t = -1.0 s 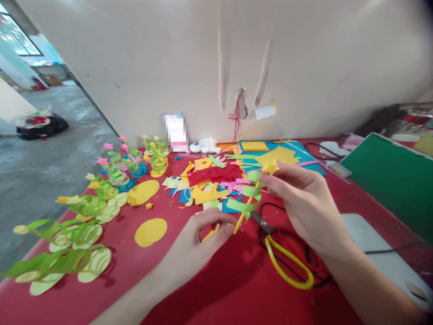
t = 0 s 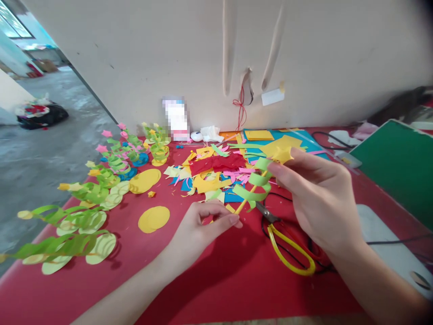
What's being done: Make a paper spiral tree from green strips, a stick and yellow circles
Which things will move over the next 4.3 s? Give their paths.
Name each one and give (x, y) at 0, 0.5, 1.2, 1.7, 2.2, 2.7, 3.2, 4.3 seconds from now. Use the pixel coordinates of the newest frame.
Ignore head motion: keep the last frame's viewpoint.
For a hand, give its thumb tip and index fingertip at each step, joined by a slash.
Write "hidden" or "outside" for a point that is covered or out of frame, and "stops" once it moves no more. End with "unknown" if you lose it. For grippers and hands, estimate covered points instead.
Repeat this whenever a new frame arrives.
green paper spiral on yellow stick with star: (256, 183) (254, 183) (249, 187) (253, 202) (260, 199) (259, 195) (256, 191) (226, 209)
yellow paper circle: (152, 220) (152, 220) (152, 220) (157, 221) (157, 220) (153, 226) (212, 255) (222, 261)
left hand: (238, 215)/(241, 229) (233, 209)/(236, 220) (230, 213)/(235, 223) (162, 227)/(163, 217) (147, 234)/(159, 213) (157, 229)/(162, 227) (200, 240)/(198, 238) (220, 224)/(218, 215)
right hand: (273, 168)/(275, 165) (269, 169)/(273, 170) (265, 182)/(270, 182) (262, 188)/(268, 190) (267, 187)/(278, 196) (268, 183)/(276, 186) (262, 180)/(266, 179) (232, 205)/(234, 204)

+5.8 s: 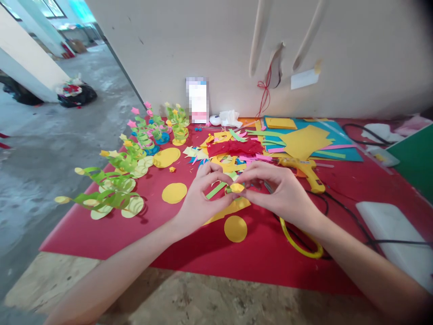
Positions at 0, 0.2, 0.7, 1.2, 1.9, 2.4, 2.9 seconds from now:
green paper spiral on yellow stick with star: (235, 192) (235, 192) (235, 197) (238, 217) (229, 217) (213, 252) (214, 267)
yellow hot glue gun: (304, 169) (304, 169) (304, 169) (305, 168) (324, 169) (292, 204) (268, 205)
left hand: (238, 193)/(234, 189) (237, 193)/(234, 188) (232, 194)/(227, 193) (232, 200)/(227, 198) (219, 195)/(223, 197) (207, 226)/(208, 222) (210, 257)/(209, 251)
right hand: (241, 191)/(235, 186) (239, 190)/(235, 186) (289, 163)/(287, 155) (305, 176)/(311, 172) (316, 175)/(319, 168) (276, 209)/(290, 191) (270, 220)/(280, 200)

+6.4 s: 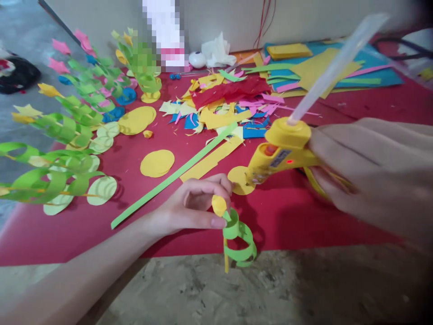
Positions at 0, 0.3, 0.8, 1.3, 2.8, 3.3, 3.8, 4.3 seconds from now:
green paper spiral on yellow stick with star: (233, 235) (238, 239) (238, 176) (252, 150) (247, 156) (256, 161) stops
yellow hot glue gun: (283, 152) (295, 142) (345, 115) (357, 119) stops
left hand: (229, 228)/(230, 218) (230, 233)/(228, 222) (220, 164)/(212, 155) (242, 149)/(236, 143) (238, 156)/(232, 155) (247, 165)/(249, 160) (246, 167)/(242, 168) (248, 167)/(247, 166)
right hand: (315, 169)/(299, 138) (317, 161)/(314, 125) (332, 130)/(352, 126) (309, 176)/(296, 172) (274, 210)/(260, 200) stops

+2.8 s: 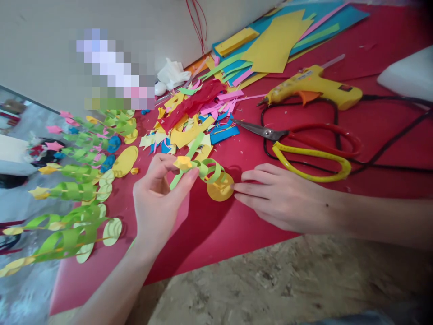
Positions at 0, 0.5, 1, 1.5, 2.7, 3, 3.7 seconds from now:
left hand: (195, 172)/(187, 174) (201, 179)/(196, 176) (202, 180)/(192, 185) (201, 181)/(195, 183) (203, 182)/(201, 170) (202, 181)/(198, 159) (196, 181)/(199, 170)

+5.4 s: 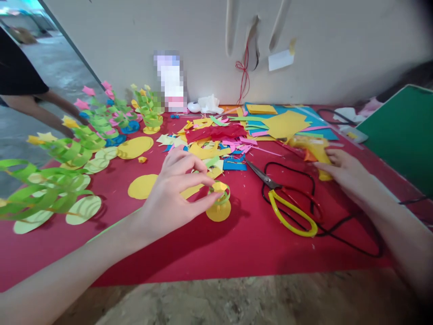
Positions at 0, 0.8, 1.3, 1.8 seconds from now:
yellow hot glue gun: (311, 149) (272, 204) (269, 205) (269, 204)
right hand: (314, 159)/(315, 154) (271, 222)/(288, 217) (273, 221)/(288, 223) (271, 221)/(296, 231)

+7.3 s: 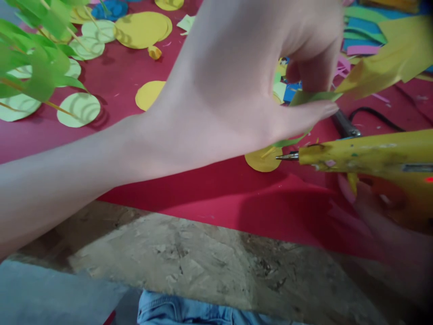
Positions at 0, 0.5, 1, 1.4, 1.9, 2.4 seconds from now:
green paper spiral on yellow stick with star: hidden (313, 108) (314, 109) (314, 109) (320, 101) (324, 110)
yellow hot glue gun: hidden (386, 167) (392, 163) (376, 162) (406, 157) outside

